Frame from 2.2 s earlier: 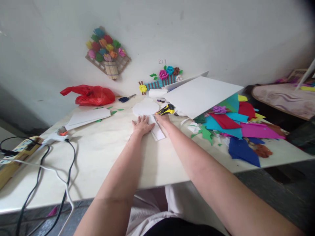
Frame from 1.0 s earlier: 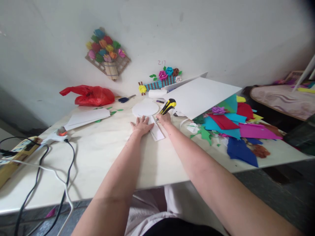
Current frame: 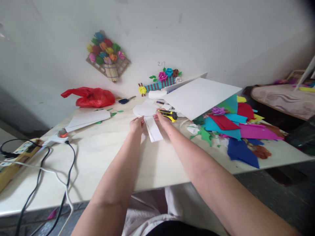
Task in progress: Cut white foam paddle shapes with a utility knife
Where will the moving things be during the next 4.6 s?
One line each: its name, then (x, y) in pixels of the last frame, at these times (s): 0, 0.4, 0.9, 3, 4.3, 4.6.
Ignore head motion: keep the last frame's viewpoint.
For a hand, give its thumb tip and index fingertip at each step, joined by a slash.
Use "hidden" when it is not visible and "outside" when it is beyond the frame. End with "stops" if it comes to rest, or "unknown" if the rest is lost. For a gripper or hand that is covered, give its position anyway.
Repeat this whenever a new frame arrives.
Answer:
white foam paddle shape: (149, 117) (150, 119) (140, 112) (144, 112) stops
yellow and black utility knife: (168, 114) (167, 114) (160, 117) (156, 128) stops
left hand: (144, 116)/(141, 118) (151, 119)/(145, 122) (138, 113)/(135, 118) (143, 114)/(139, 118) stops
right hand: (155, 110)/(154, 109) (154, 110)/(154, 109) (163, 115)/(162, 111) (149, 115)/(147, 116) (159, 113)/(156, 113) (166, 109)/(164, 109)

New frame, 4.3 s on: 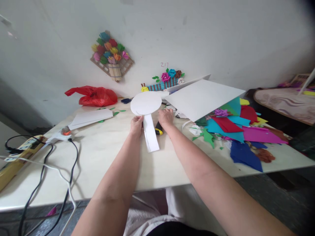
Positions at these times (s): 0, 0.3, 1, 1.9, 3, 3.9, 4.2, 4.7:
white foam paddle shape: (147, 113) (147, 112) (145, 111) (140, 107) (139, 107) (142, 106) (146, 106) (146, 108)
yellow and black utility knife: (159, 128) (159, 128) (159, 128) (159, 128) (159, 126) (174, 109) (177, 111) (176, 111)
left hand: (145, 114)/(142, 119) (145, 114)/(142, 118) (143, 112)/(140, 117) (144, 113)/(143, 117) (141, 119)/(146, 114) (141, 110)/(147, 116) (146, 111)/(146, 119) (146, 113)/(145, 121)
right hand: (161, 113)/(158, 114) (169, 109)/(166, 110) unknown

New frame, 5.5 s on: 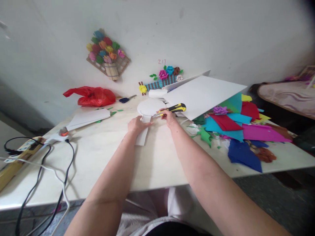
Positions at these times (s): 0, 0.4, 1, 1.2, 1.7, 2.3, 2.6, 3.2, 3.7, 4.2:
white foam paddle shape: (148, 114) (147, 112) (141, 116) (136, 119) (137, 120) (134, 121) stops
yellow and black utility knife: (172, 109) (173, 110) (167, 111) (165, 112) (165, 108) (152, 111) (150, 114) (148, 115) stops
left hand: (153, 123)/(142, 117) (146, 123)/(141, 120) (136, 124)/(131, 122) (132, 126)/(125, 123) (132, 126)/(127, 123) stops
right hand: (162, 113)/(161, 110) (163, 111)/(162, 109) (155, 112)/(156, 109) (152, 113)/(154, 110) (152, 109)/(154, 106) (138, 113)/(141, 111) (138, 116)/(139, 115) (136, 117)/(138, 116) stops

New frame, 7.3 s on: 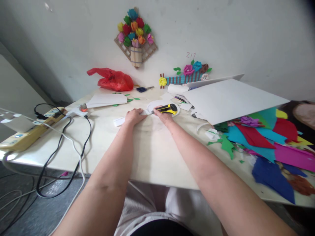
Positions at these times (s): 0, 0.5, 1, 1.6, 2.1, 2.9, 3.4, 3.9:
yellow and black utility knife: hidden (165, 110) (166, 109) (167, 109) (168, 109) (172, 106) (171, 104) hidden
left hand: (146, 116)/(144, 111) (146, 116)/(144, 111) (146, 116)/(143, 111) (146, 116)/(143, 111) (146, 116)/(143, 111) (152, 114)/(145, 110) (153, 116)/(152, 110) (157, 116)/(154, 111)

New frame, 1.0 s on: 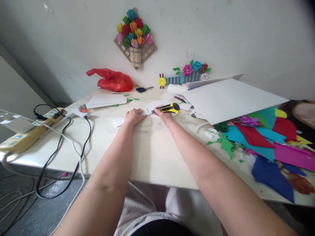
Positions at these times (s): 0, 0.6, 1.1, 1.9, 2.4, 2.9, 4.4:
white foam paddle shape: (148, 111) (148, 111) (148, 111) (150, 112) (151, 112) (153, 113) (155, 113)
yellow and black utility knife: (166, 109) (167, 109) (168, 109) (172, 106) (171, 104) hidden (173, 105)
left hand: (145, 116)/(143, 111) (145, 116)/(143, 112) (145, 116)/(143, 111) (151, 114)/(145, 111) (153, 116)/(151, 110) (157, 116)/(154, 111) (154, 114)/(153, 109)

